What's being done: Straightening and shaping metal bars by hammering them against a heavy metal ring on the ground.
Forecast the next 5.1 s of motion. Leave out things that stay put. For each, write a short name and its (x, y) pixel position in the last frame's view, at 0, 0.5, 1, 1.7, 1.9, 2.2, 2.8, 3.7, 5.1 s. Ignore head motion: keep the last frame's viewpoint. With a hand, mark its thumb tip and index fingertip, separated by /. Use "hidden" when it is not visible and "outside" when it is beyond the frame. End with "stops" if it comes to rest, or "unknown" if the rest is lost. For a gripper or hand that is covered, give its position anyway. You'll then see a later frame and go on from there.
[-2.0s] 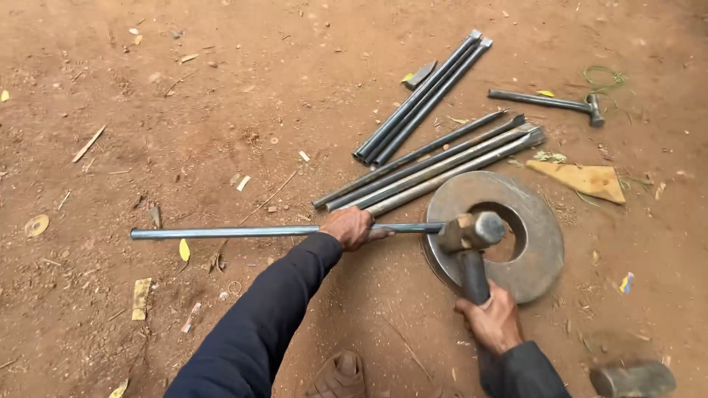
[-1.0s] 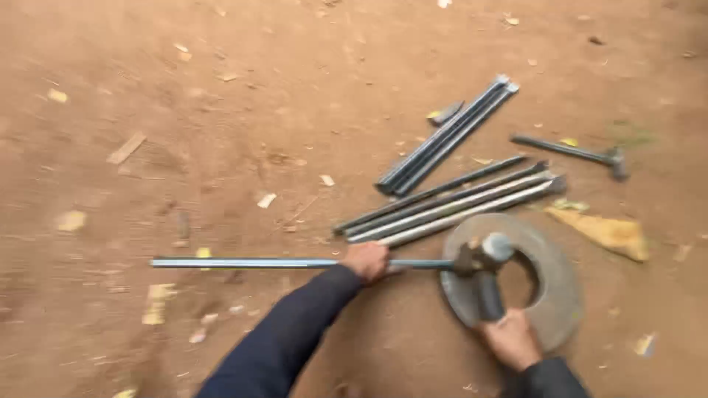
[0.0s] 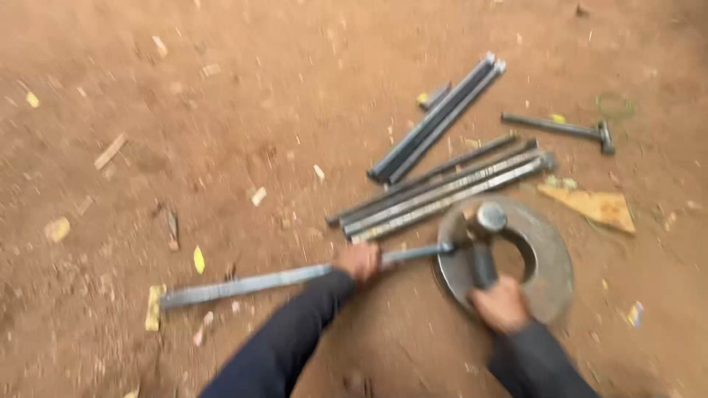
long steel bar with flattened tip: (308, 273) (299, 273) (290, 294) (296, 283) (300, 277) (301, 279) (300, 292) (287, 282) (301, 271)
heavy hammer with dark handle: (481, 249) (665, 198) (464, 294) (513, 259) (479, 270) (553, 221) (474, 297) (471, 275) (619, 205)
left hand: (388, 261)/(372, 266) (395, 267)/(367, 267) (377, 262)/(368, 265) (384, 265)/(368, 272) (386, 271)/(370, 274) (400, 273)/(368, 273) (393, 272)/(370, 274) (391, 268)/(367, 267) (398, 269)/(367, 268)
right hand: (472, 297)/(481, 298) (593, 258)/(595, 256) (479, 331)/(487, 317) (502, 291)/(514, 286) (477, 318)/(479, 310) (523, 279)/(543, 272) (487, 331)/(491, 325) (479, 325)/(485, 315) (590, 248)/(592, 249)

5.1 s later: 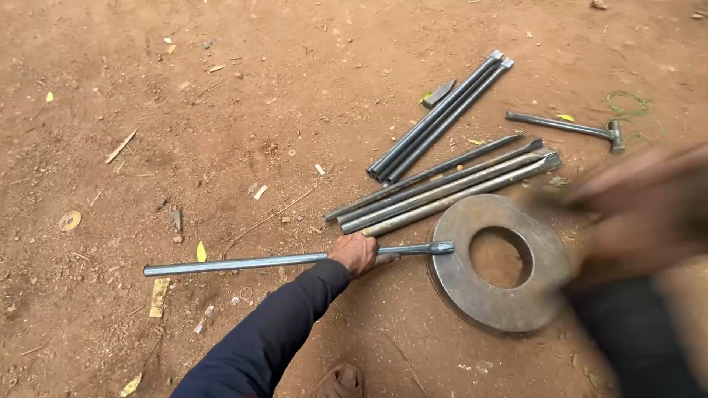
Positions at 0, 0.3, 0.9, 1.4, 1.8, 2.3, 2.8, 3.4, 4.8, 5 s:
long steel bar with flattened tip: (299, 259) (293, 265) (299, 263) (290, 274) (292, 269) (290, 271) (285, 265) (289, 263) (286, 257) (287, 262)
heavy hammer with dark handle: (619, 199) (460, 262) (618, 230) (493, 253) (519, 229) (524, 222) (464, 256) (695, 174) (485, 250) (571, 209)
right hand: (588, 242)/(590, 243) (466, 314)/(473, 311) (488, 288)/(499, 288) (480, 303)/(499, 303) (500, 266)/(516, 255) (500, 283)/(515, 290) (472, 301)/(481, 297) (596, 230)/(610, 232) (470, 301)/(473, 306) (531, 272)/(540, 269)

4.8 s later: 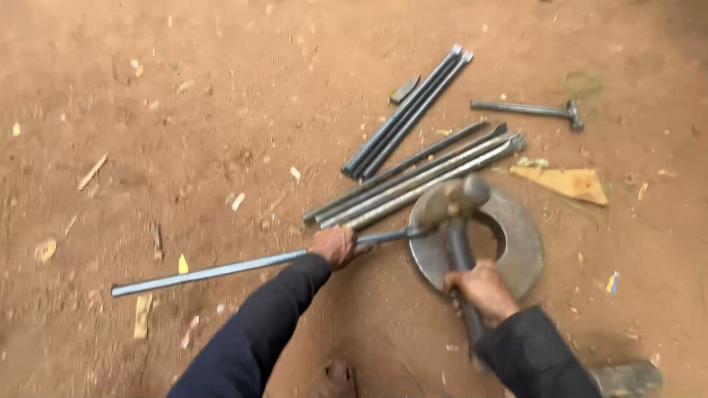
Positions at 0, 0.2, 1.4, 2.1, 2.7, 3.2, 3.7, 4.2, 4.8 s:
long steel bar with flattened tip: (270, 261) (271, 266) (277, 270) (294, 280) (297, 287) (296, 290) (293, 290) (278, 264) (282, 269)
heavy hammer with dark handle: (457, 232) (520, 178) (507, 222) (469, 289) (467, 293) (467, 291) (466, 281) stops
left hand: (373, 247)/(345, 251) (376, 254)/(346, 255) (377, 256)/(348, 261) (367, 263)/(348, 265) (372, 273)/(353, 271) (367, 265)/(358, 269) (363, 263)/(349, 271) (367, 259)/(342, 258) (369, 261)/(338, 265)
right hand: (448, 283)/(452, 288) (491, 240)/(500, 237) (474, 250)/(485, 246) (465, 329)/(476, 324) (464, 333)/(474, 324) (464, 332)/(474, 327) (471, 325)/(478, 320) (469, 327)/(477, 323) (450, 320)/(459, 300)

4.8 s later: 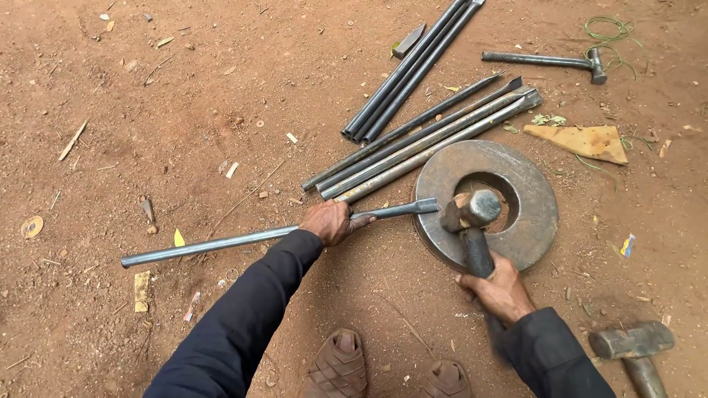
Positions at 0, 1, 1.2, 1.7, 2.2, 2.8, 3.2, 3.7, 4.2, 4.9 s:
long steel bar with flattened tip: (280, 232) (283, 243) (277, 240) (276, 247) (276, 251) (281, 234) (279, 243) (281, 234) (281, 240) (284, 244)
heavy hammer with dark handle: (472, 237) (459, 235) (455, 221) (606, 117) (477, 220) (443, 211) (515, 171) (451, 211) (571, 108) (455, 189)
right hand: (459, 278)/(468, 258) (456, 271)/(463, 257) (445, 263)/(458, 254) (519, 171)/(535, 169) (463, 262)/(474, 263) (453, 244)/(467, 232) (490, 227)/(504, 229) (461, 245)/(478, 229) (528, 175)/(548, 174) (458, 244)/(464, 234)

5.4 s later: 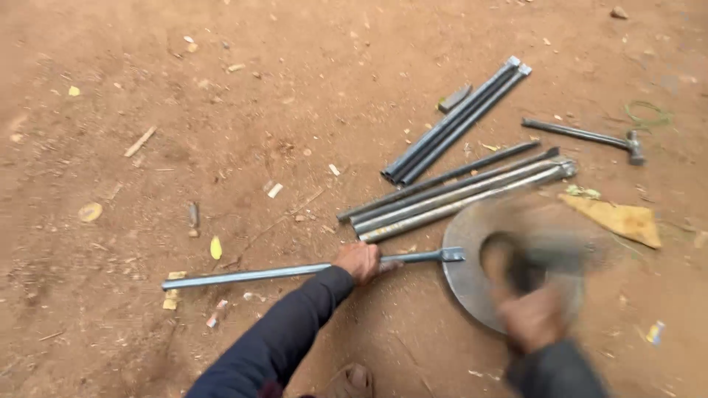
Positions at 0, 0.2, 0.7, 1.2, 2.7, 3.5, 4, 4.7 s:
long steel bar with flattened tip: (313, 269) (313, 254) (303, 269) (296, 278) (296, 272) (298, 275) (301, 266) (298, 266)
heavy hammer with dark handle: (529, 265) (476, 255) (648, 169) (470, 248) (473, 253) (479, 268) (638, 185) (558, 173)
right hand: (507, 290)/(515, 289) (474, 305)/(480, 299) (569, 230)/(582, 238) (473, 294)/(480, 298) (473, 287)/(481, 290) (478, 313)/(487, 312) (541, 239)/(547, 240) (529, 250)/(546, 242)

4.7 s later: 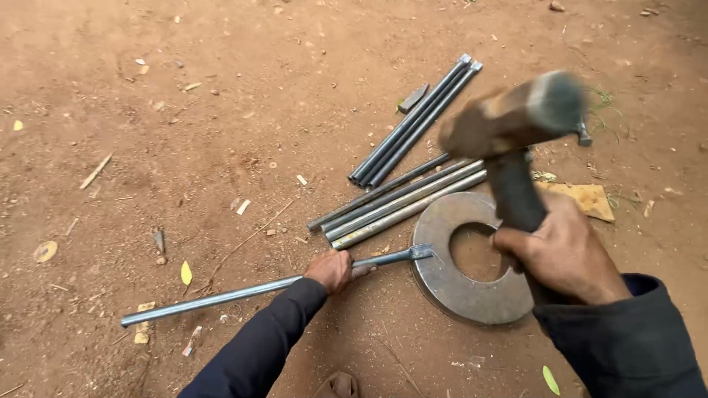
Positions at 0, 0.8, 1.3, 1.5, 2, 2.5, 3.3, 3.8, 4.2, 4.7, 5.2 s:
long steel bar with flattened tip: (279, 284) (277, 289) (292, 280) (291, 291) (282, 290) (282, 280) (286, 271) (279, 280) (284, 290) stops
heavy hammer with dark handle: (509, 166) (508, 235) (475, 290) (475, 290) (474, 291) (490, 279) (465, 249) (451, 240) (476, 232) (472, 263) (468, 265)
left hand: (371, 269)/(343, 276) (370, 268)/(341, 274) (359, 270)/(344, 268) (360, 276)/(345, 268) (371, 272)/(346, 278) (373, 269)/(345, 270) (357, 252)/(347, 257) (368, 262)/(344, 272) stops
right hand: (492, 241)/(507, 231) (481, 280)/(494, 273) (474, 334)/(484, 327) (473, 337)/(482, 329) (472, 337)/(481, 331) (469, 323)/(483, 318) (459, 300)/(464, 291) (453, 286)/(463, 284) (462, 285)/(468, 265) (464, 310)/(467, 304) (463, 304)/(472, 302)

